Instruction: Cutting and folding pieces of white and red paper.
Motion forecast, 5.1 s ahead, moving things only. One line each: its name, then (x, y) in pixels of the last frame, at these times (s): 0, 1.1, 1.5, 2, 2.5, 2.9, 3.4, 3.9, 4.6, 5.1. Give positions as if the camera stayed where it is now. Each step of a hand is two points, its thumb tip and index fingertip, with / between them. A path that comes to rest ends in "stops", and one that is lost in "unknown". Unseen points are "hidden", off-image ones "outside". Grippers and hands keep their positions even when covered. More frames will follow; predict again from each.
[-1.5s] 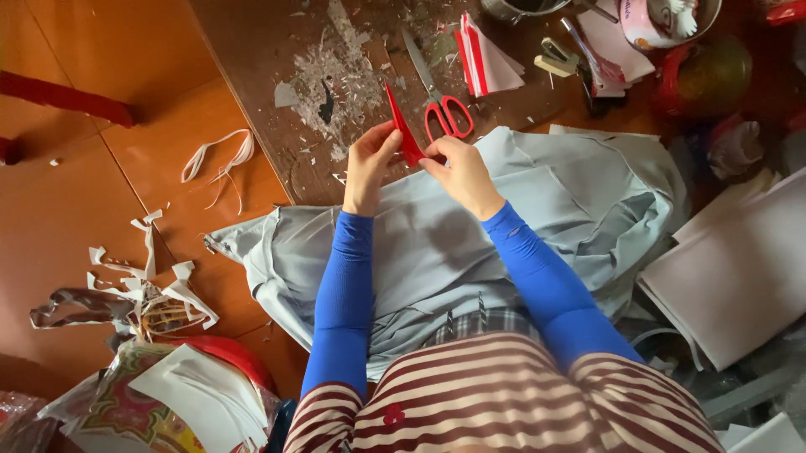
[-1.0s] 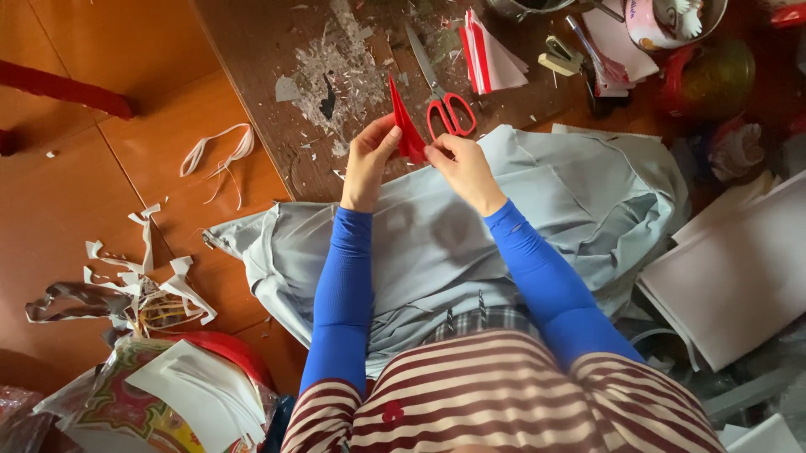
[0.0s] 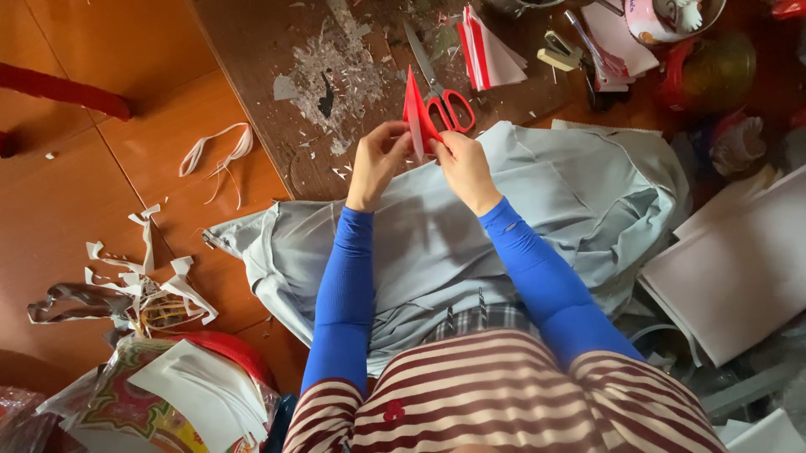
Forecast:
folded red paper triangle: (414, 122) (397, 117) (411, 137) (412, 143) (407, 134) (408, 123) (410, 122) (429, 109) (407, 108) (405, 95)
folded red paper triangle: (427, 121) (436, 74) (446, 70) stops
small cream stapler: (559, 52) (559, 52) (559, 52) (559, 52) (559, 52) (559, 52) (559, 52) (559, 52) (549, 53) (516, 59)
left hand: (407, 138)/(412, 130) (388, 136)/(394, 120) (399, 143)/(403, 142) (393, 140)/(400, 143) (405, 135)/(401, 130) (405, 146)/(402, 112) (403, 146)/(394, 101) (413, 146)/(409, 125) (387, 132)/(396, 132) (383, 118)/(391, 122)
right hand: (433, 140)/(444, 151) (449, 121)/(464, 79) (421, 142)/(417, 134) (444, 127)/(439, 117) (419, 144)/(421, 141) (412, 157)/(411, 154) (415, 159)/(414, 154) (421, 138)/(430, 119) (553, 49)/(554, 35) (504, 67)/(513, 62)

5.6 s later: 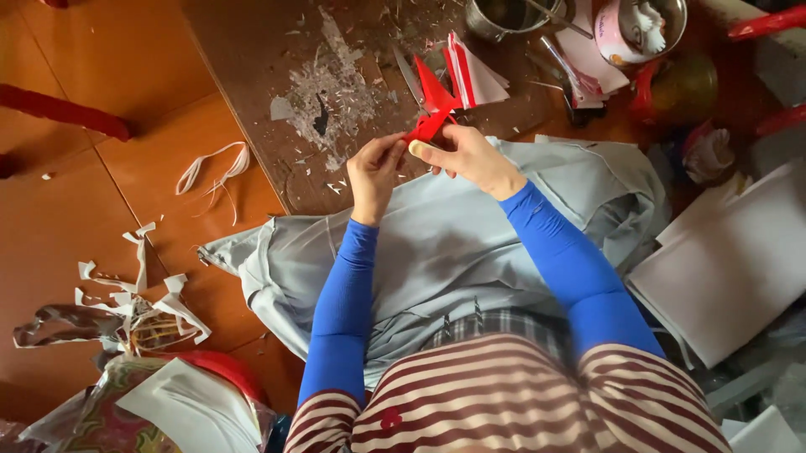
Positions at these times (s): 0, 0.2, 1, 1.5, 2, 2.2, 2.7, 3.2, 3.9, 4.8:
folded red paper triangle: (429, 126) (434, 128) (353, 113) (379, 111) (444, 92) (463, 74) (464, 41) stops
folded red paper triangle: (433, 88) (433, 88) (433, 88) (437, 70) (471, 85) (483, 72) (484, 46) stops
small cream stapler: (422, 148) (420, 149) (376, 174) (373, 156) (370, 138) stops
stack of large white and red sheets: (723, 267) (723, 267) (723, 267) (723, 267) (723, 267) (723, 267) (723, 267) (723, 267) (803, 230) outside
left hand: (399, 142)/(400, 135) (403, 144)/(403, 136) (338, 141)/(343, 139) (369, 140)/(375, 136) (445, 113)/(449, 110) (467, 135)/(473, 133) (545, 318)/(561, 292) (515, 257)/(522, 245) (457, 183)/(460, 180) (366, 153)/(375, 149)
right hand: (417, 149)/(419, 153) (416, 147)/(416, 154) (378, 163)/(383, 152) (427, 125)/(435, 89) (474, 118)/(469, 99) (487, 115)/(489, 100) (589, 144)/(604, 136) (644, 214)/(657, 219) (625, 223)/(630, 219) (652, 205)/(677, 201)

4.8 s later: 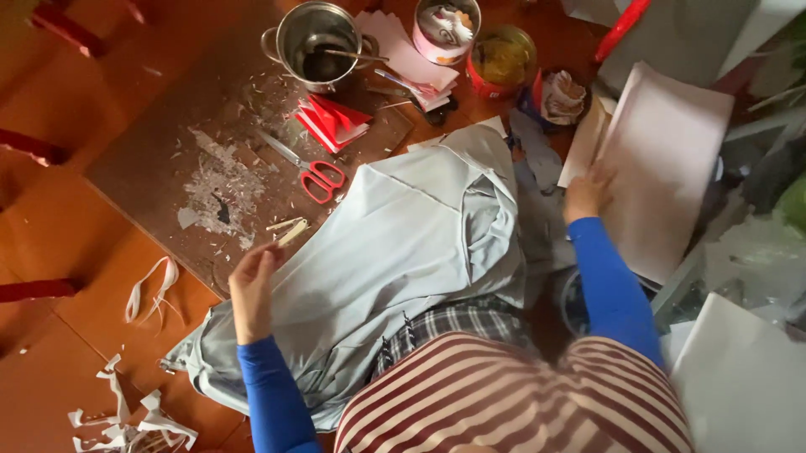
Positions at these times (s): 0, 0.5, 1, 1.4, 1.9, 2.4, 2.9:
stack of large white and red sheets: (657, 170) (702, 134) (484, 129) outside (178, 253) (210, 264) (179, 277)
left hand: (268, 254)/(278, 246) (231, 247)/(238, 242) (225, 248)/(234, 241) (210, 250)/(225, 239) (226, 254)/(229, 250) (206, 257)/(213, 248) (204, 254)/(215, 252)
right hand: (578, 174)/(600, 161) (703, 148)/(721, 145) (608, 108)/(610, 93) (256, 179)/(235, 174) (244, 403)/(218, 403) (271, 334)/(278, 329) (286, 306)/(273, 296)

